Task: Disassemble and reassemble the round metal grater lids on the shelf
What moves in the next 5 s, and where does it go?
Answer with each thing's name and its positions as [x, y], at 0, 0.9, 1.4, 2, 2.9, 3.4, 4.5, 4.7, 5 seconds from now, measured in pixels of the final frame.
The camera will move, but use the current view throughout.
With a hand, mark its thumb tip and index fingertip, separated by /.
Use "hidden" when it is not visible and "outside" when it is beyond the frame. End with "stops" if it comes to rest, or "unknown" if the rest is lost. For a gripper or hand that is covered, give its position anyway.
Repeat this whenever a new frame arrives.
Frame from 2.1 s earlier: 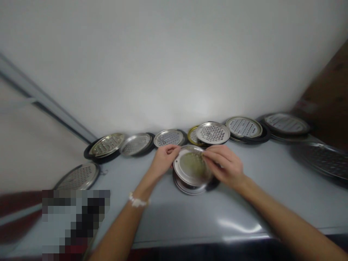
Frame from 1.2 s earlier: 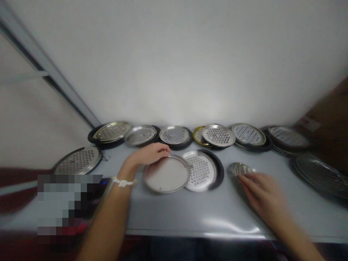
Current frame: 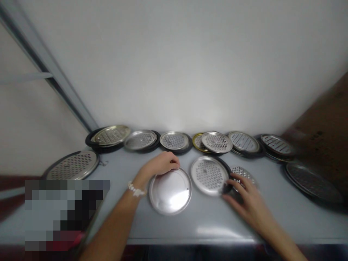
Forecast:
thin perforated metal insert disc: [243, 179] [243, 179] [247, 185] [248, 187] [248, 187] [251, 188] [256, 189] [258, 189] [235, 186]
plain round metal tray: [170, 191] [178, 194] [177, 192] [177, 205] stops
left hand: [179, 166]/[180, 171] [190, 163]/[195, 159] [187, 164]/[188, 164] [191, 165]/[195, 159] [186, 167]/[185, 169] [180, 162]/[174, 170] [160, 157]/[158, 156] stops
right hand: [226, 196]/[226, 183] [230, 197]/[229, 182] [240, 188]/[239, 182] [240, 187]/[240, 185] [240, 188]/[245, 180] [245, 190]/[251, 178] [249, 191]/[260, 179] [252, 188]/[265, 177] [231, 193]/[241, 174]

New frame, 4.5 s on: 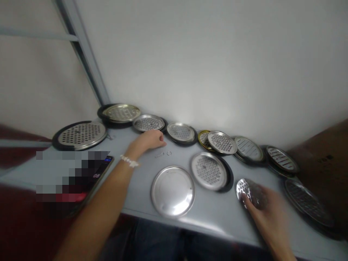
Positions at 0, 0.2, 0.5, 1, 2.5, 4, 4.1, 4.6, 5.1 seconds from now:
thin perforated metal insert disc: [251, 194] [254, 194] [234, 186] [169, 190] [171, 193] [173, 195] [172, 196] [177, 193] [177, 192]
left hand: [164, 144]/[162, 143] [165, 143]/[163, 142] [165, 142]/[162, 142] [166, 142]/[163, 142] [170, 138]/[167, 139] [179, 139]/[177, 143] [186, 150]/[185, 153] [185, 205]/[195, 195] [187, 199]/[196, 193]
right hand: [244, 194]/[256, 186] [249, 192]/[263, 185] [229, 191]/[242, 177] [166, 198]/[169, 171] [168, 202]/[171, 177] [171, 221]/[191, 189] [175, 225]/[190, 193] [184, 220]/[186, 202] [182, 220]/[185, 202]

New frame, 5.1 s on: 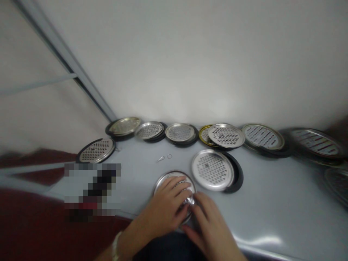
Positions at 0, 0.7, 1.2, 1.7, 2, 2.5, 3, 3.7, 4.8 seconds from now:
thin perforated metal insert disc: [176, 196] [176, 195] [176, 196] [176, 198] [176, 198] [175, 198] [176, 196] [175, 190] [180, 176]
plain round metal tray: [175, 197] [175, 197] [175, 198] [174, 199] [174, 199] [174, 199] [174, 197] [175, 191] [179, 178]
left hand: [187, 202]/[195, 195] [186, 201]/[195, 194] [185, 202]/[193, 191] [185, 202]/[193, 194] [186, 202]/[193, 195] [185, 202]/[194, 196] [186, 200]/[194, 187] [159, 165]/[162, 158] [164, 160]/[167, 162]
right hand: [188, 224]/[187, 206] [187, 225]/[187, 205] [186, 223]/[187, 206] [190, 225]/[187, 206] [191, 225]/[188, 207] [188, 224]/[187, 206] [189, 223]/[187, 203] [191, 217]/[187, 203] [210, 184]/[207, 174]

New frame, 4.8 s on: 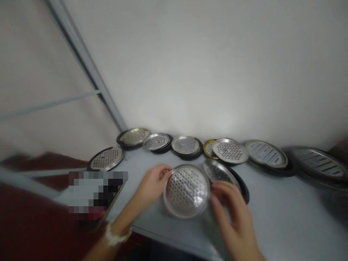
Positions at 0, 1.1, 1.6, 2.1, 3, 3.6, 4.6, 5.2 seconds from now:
thin perforated metal insert disc: [186, 189] [171, 199] [182, 210] [186, 213] hidden hidden hidden hidden
plain round metal tray: [186, 191] [173, 200] [183, 212] [185, 215] [180, 232] stops
perforated silver lid: [221, 176] [212, 183] [215, 186] [206, 177] [187, 198] [188, 211] [178, 207] [177, 207]
left hand: [172, 172]/[174, 174] [161, 180]/[163, 183] [168, 189]/[169, 190] [171, 193]/[174, 194] [163, 185]/[169, 184] [173, 193]/[176, 192] [166, 191]/[167, 185] [168, 193]/[169, 184]
right hand: [216, 199]/[213, 189] [216, 206]/[212, 205] [214, 205]/[207, 205] [205, 197]/[198, 200] [210, 191]/[210, 194] [199, 236]/[203, 207] [193, 237]/[195, 207] [189, 234]/[190, 209]

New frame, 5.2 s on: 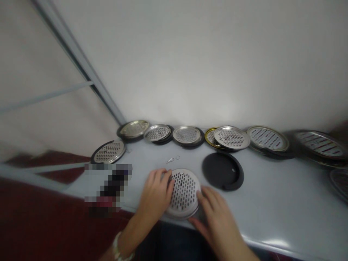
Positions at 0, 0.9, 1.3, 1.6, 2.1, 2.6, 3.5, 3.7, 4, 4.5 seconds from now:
perforated silver lid: [182, 192] [190, 191] [189, 189] [190, 189] [205, 188] [209, 188] [213, 194] [212, 194] [212, 194] [213, 171]
round black holder: [223, 171] [223, 171] [223, 170] [229, 175] [216, 185] [218, 186] [222, 196] [221, 195] [220, 195] [220, 176]
small metal clip with ring: [173, 159] [173, 159] [173, 159] [173, 159] [173, 159] [173, 159] [176, 157] [177, 156] [177, 158] [182, 159]
left hand: [173, 180]/[173, 172] [187, 222]/[184, 189] [183, 212]/[183, 182] [184, 211]/[184, 183] [202, 216]/[202, 183] [210, 220]/[208, 182] [174, 159]/[175, 160] [177, 156]/[178, 154] [177, 157]/[177, 158] [182, 157]/[182, 160]
right hand: [195, 215]/[194, 193] [234, 190]/[235, 173] [235, 171]/[238, 156] [242, 174]/[237, 157] [226, 172]/[218, 168] [226, 174]/[221, 167] [223, 226]/[233, 187] [218, 227]/[224, 187] [214, 226]/[219, 189] [218, 193]/[222, 181]

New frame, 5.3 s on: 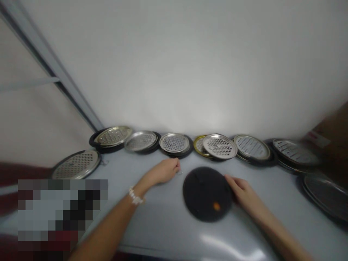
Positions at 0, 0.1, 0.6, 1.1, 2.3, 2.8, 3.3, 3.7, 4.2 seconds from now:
round black holder: [207, 194] [205, 197] [202, 200] stops
small metal clip with ring: [179, 170] [179, 171] [181, 165] [196, 169] stops
left hand: [177, 167]/[179, 171] [177, 168]/[179, 172] [183, 160]/[184, 163] [198, 165]/[194, 164] [201, 169]/[198, 164] [201, 168]/[196, 166] [201, 167]/[195, 165] stops
right hand: [222, 174]/[223, 191] [220, 178]/[224, 197] [200, 162]/[202, 166] [197, 166]/[199, 171] [201, 167]/[200, 168] [197, 172]/[200, 167] [199, 167]/[201, 167] [200, 165]/[203, 166] [198, 169]/[201, 168]

